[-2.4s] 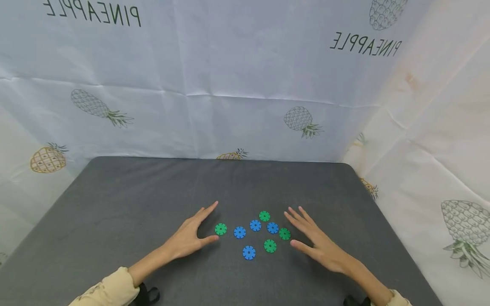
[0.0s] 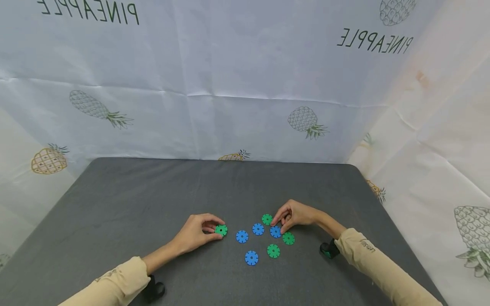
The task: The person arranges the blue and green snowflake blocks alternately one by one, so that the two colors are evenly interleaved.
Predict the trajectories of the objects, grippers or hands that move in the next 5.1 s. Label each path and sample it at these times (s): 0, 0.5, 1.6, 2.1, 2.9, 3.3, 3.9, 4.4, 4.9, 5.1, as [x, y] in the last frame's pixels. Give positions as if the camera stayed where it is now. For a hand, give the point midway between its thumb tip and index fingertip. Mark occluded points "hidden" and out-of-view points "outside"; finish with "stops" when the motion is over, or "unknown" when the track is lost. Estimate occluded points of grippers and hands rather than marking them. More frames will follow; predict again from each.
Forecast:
green snowflake block: [221, 230] [220, 229] [215, 206] [211, 193] stops
left hand: [222, 234] [219, 232] [213, 209] [210, 194] [209, 190] stops

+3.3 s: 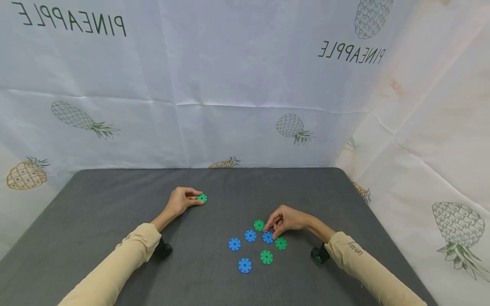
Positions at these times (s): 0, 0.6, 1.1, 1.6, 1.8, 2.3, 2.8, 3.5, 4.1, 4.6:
blue snowflake block: [268, 237] [268, 237] [268, 237] [268, 237] [268, 237] [268, 237] [269, 238] [269, 229] [268, 221] [258, 213]
right hand: [270, 238] [269, 238] [270, 238] [269, 238] [269, 238] [270, 239] [268, 243] [271, 232] [270, 225] [260, 216]

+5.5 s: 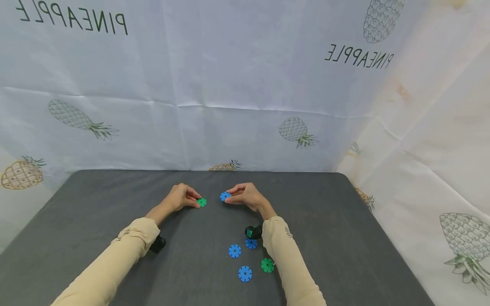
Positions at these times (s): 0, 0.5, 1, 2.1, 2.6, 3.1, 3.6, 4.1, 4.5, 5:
blue snowflake block: [225, 196] [213, 198] [211, 202] stops
left hand: [198, 204] [198, 204] [198, 204] [198, 204] [199, 205] [197, 204] [202, 202] [210, 203] stops
right hand: [227, 200] [213, 200] [210, 205] [210, 205] [210, 205] [214, 200] [239, 191] [256, 196] [272, 211] [284, 242]

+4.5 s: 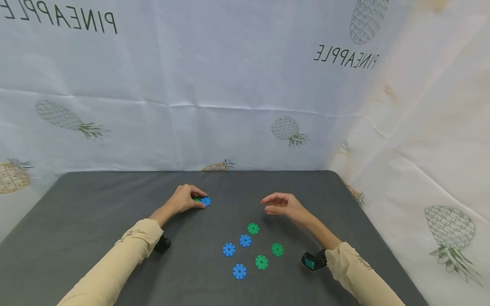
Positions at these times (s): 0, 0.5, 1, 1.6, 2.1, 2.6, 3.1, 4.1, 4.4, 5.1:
green snowflake block: [277, 249] [277, 249] [277, 249] [277, 249] [277, 249] [278, 249] [277, 247] [277, 239] [277, 240] [271, 218]
right hand: [265, 209] [277, 238] [275, 249] [276, 252] [278, 253] [278, 254] [277, 251] [276, 245] [275, 245] [270, 224]

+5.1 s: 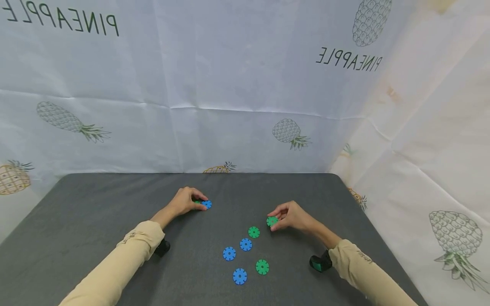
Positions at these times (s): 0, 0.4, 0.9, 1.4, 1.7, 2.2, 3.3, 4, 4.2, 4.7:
green snowflake block: [272, 222] [263, 211] [254, 202] [239, 199] [231, 199] [219, 201] stops
right hand: [271, 227] [262, 216] [251, 207] [237, 203] [228, 202] [214, 204] stops

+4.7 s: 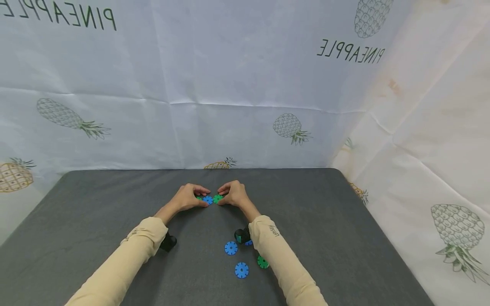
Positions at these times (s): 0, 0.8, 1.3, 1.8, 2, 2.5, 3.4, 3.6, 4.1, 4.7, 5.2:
blue snowflake block: [242, 269] [242, 269] [242, 269] [242, 269] [242, 269] [242, 269] [240, 283] [240, 284] [240, 284] [245, 258] [252, 241]
right hand: [216, 200] [217, 200] [238, 196] [256, 215] [256, 232] [243, 268] [238, 288] [238, 291] [236, 291] [244, 263] [251, 245]

